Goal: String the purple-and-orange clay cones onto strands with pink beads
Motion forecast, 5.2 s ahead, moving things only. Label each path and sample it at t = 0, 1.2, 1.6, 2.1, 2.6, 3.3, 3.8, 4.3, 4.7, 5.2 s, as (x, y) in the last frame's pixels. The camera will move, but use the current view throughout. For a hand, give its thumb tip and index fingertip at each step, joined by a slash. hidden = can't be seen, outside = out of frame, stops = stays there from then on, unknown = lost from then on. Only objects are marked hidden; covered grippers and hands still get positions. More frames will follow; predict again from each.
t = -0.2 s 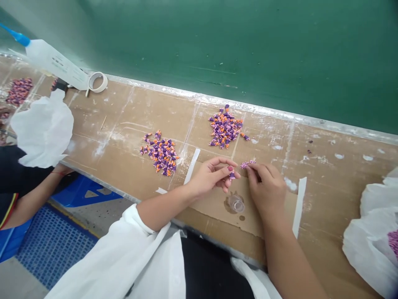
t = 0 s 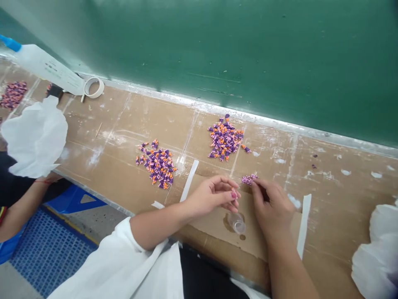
purple-and-orange clay cone: (235, 196) (246, 232) (249, 235) (240, 225) (231, 190) (233, 192) (245, 216) (245, 218) (246, 225) (233, 185)
small pink bead: hidden (252, 230) (256, 234) (255, 234) hidden hidden (254, 227) (252, 225) (252, 231) (236, 188)
left hand: (242, 195)/(235, 190) (263, 248)/(246, 234) (262, 250)/(250, 239) (259, 244)/(251, 239) (241, 199)/(242, 177) (242, 200)/(239, 186) (252, 223)/(247, 211) (256, 231)/(249, 215) (259, 238)/(247, 222) (240, 184)/(232, 181)
right hand: (253, 183)/(250, 183) (248, 227)/(251, 233) (251, 230)/(255, 240) (251, 230)/(256, 243) (252, 228)/(256, 242) (247, 227)/(252, 242) (252, 223)/(252, 238) (251, 224)/(249, 237) (250, 226)/(249, 241) (264, 225)/(269, 229)

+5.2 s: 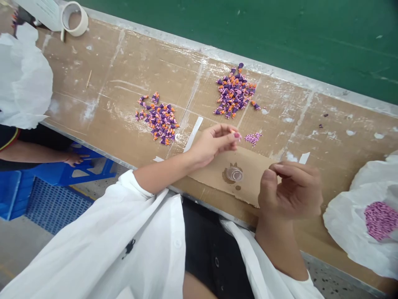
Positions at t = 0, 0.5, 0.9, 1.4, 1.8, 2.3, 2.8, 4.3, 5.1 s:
purple-and-orange clay cone: hidden hidden hidden hidden (247, 150) (241, 149) (249, 163) (251, 160) (237, 138)
left hand: (245, 132)/(235, 133) (198, 105)/(202, 104) (172, 111)/(170, 110) (170, 102)/(167, 106) (243, 146)/(246, 148) (252, 152)/(244, 150) (260, 166)/(248, 167) (259, 164)/(247, 168) (246, 140)/(247, 134)
right hand: (262, 169)/(268, 168) (263, 171)/(267, 169) (263, 170)/(265, 172) (256, 146)/(251, 145) (255, 145)/(251, 147) (265, 151)/(265, 154) (249, 165)/(249, 169) (248, 166)/(249, 168) (248, 176)/(249, 183)

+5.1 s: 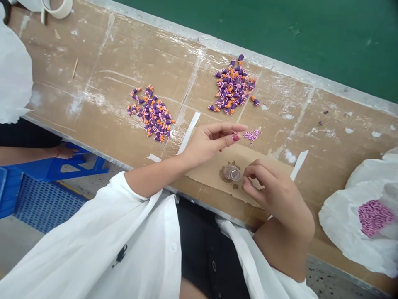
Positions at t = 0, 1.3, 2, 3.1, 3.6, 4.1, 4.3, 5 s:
purple-and-orange clay cone: (236, 135) (246, 161) (248, 151) hidden hidden hidden hidden hidden
purple-and-orange clay cone: hidden hidden hidden hidden hidden (236, 143) (238, 142) (249, 160)
small pink bead: hidden (253, 169) (253, 156) hidden hidden hidden hidden hidden
left hand: (246, 137)/(247, 131) (259, 166)/(250, 162) (261, 154)/(249, 148) (169, 123)/(169, 126) (202, 118)/(200, 122) (249, 138)/(239, 137) (248, 136)/(238, 136) (257, 157)/(255, 157)
right hand: (246, 175)/(247, 183) (251, 169)/(249, 179) (266, 170)/(270, 171) (264, 147)/(263, 151) (252, 144)/(248, 147) (252, 144)/(250, 144) (251, 142)/(248, 145) (269, 155)/(262, 160)

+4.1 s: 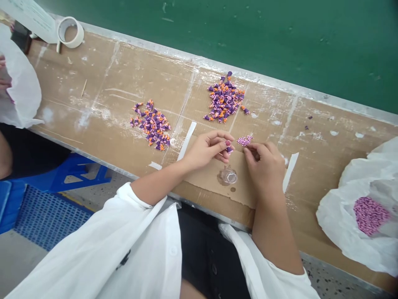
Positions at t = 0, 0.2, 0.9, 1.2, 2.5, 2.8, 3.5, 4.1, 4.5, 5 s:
purple-and-orange clay cone: (229, 149) (231, 147) (241, 163) hidden (242, 172) (243, 173) (239, 172) (230, 147) (230, 145) (237, 155)
small pink bead: hidden hidden hidden (246, 164) (246, 166) (247, 169) (245, 167) (246, 172) (246, 176) (247, 180)
left hand: (238, 144)/(232, 143) (237, 143)/(231, 142) (247, 161)/(247, 161) (242, 166)/(245, 165) (252, 167)/(242, 170) (254, 168)/(242, 170) (253, 169)/(239, 169) (241, 150)/(230, 142) (239, 146)/(226, 127) (247, 155)/(238, 148)
right hand: (246, 149)/(244, 149) (244, 147)/(243, 149) (258, 158)/(253, 163) (246, 162)/(243, 167) (245, 166)/(242, 166) (246, 167)/(245, 165) (244, 166)/(243, 169) (241, 177)/(243, 184) (237, 178)/(241, 185) (252, 173)/(253, 179)

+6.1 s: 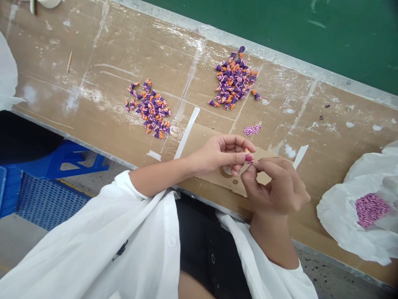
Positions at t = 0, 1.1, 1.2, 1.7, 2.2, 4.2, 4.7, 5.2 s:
purple-and-orange clay cone: (249, 158) (268, 172) (266, 172) (264, 172) (265, 169) hidden hidden hidden
purple-and-orange clay cone: hidden hidden hidden hidden hidden (240, 145) (235, 140) (255, 155)
small pink bead: (254, 163) (272, 175) (270, 175) (268, 176) (268, 171) hidden hidden hidden
left hand: (264, 160)/(251, 154) (281, 179)/(262, 164) (280, 179)/(263, 165) (279, 182)/(257, 167) (284, 175)/(260, 162) (261, 150)/(240, 139) (248, 142)/(227, 139) (275, 161)/(244, 159)
right hand: (252, 163)/(246, 168) (263, 174)/(266, 183) (262, 174)/(264, 184) (263, 173)/(261, 185) (261, 172)/(267, 179) (250, 133)/(241, 133) (247, 135)/(243, 137) (261, 160)/(251, 153)

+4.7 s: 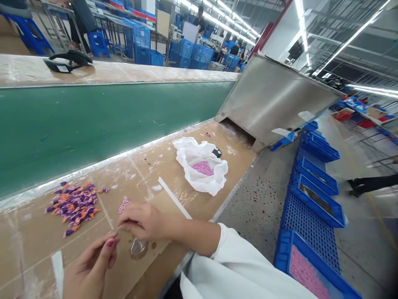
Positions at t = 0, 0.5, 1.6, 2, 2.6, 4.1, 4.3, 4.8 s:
purple-and-orange clay cone: (114, 238) (119, 244) (111, 256) (111, 254) (108, 255) (114, 260) (113, 260) hidden
left hand: (115, 236)/(115, 238) (120, 243)/(126, 245) (118, 252)/(124, 253) (118, 251)/(124, 254) (114, 251)/(124, 250) (124, 257)/(128, 260) (122, 257)/(125, 260) (125, 255)/(129, 259)
right hand: (114, 230)/(117, 230) (123, 242)/(113, 249) (126, 245)/(121, 253) (125, 248)/(123, 254) (126, 245)/(116, 256) (129, 250)/(126, 257) (126, 252)/(122, 259) (129, 248)/(127, 257)

